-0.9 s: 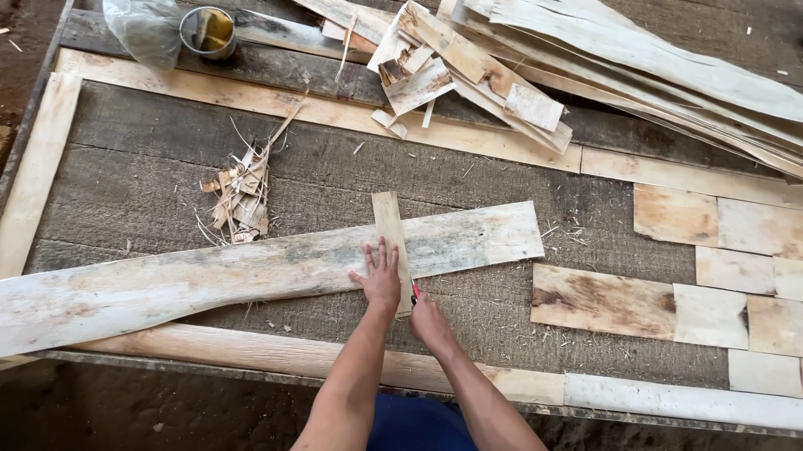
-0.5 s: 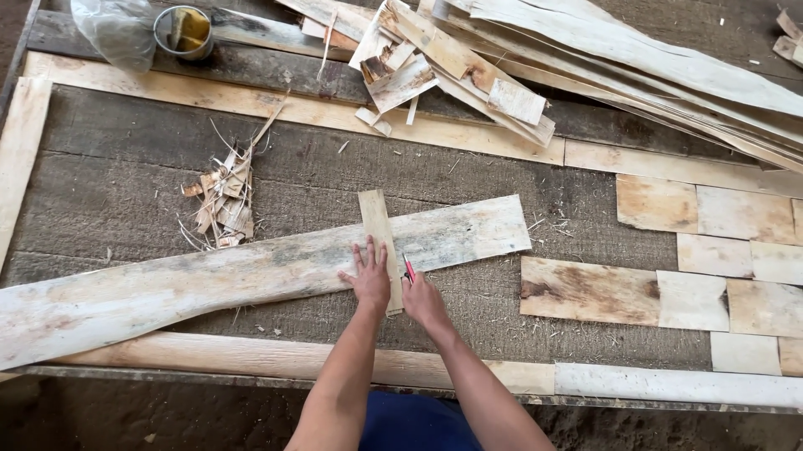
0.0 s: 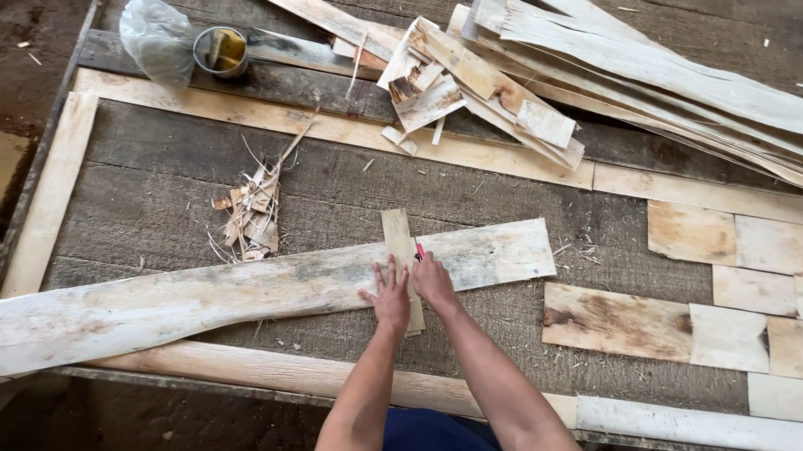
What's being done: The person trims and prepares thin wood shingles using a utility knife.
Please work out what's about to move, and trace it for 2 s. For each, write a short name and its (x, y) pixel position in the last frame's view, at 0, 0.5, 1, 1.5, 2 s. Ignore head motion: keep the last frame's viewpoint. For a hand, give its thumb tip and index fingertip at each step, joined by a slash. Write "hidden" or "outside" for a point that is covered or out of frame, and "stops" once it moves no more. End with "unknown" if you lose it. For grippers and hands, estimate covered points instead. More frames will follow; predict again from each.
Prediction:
red utility knife: (419, 252) (415, 249) (418, 276) (425, 310) (433, 315)
right hand: (412, 264)/(420, 269) (406, 265)/(413, 268) (410, 292)/(419, 293) (416, 326)/(425, 328) (428, 329)/(429, 346)

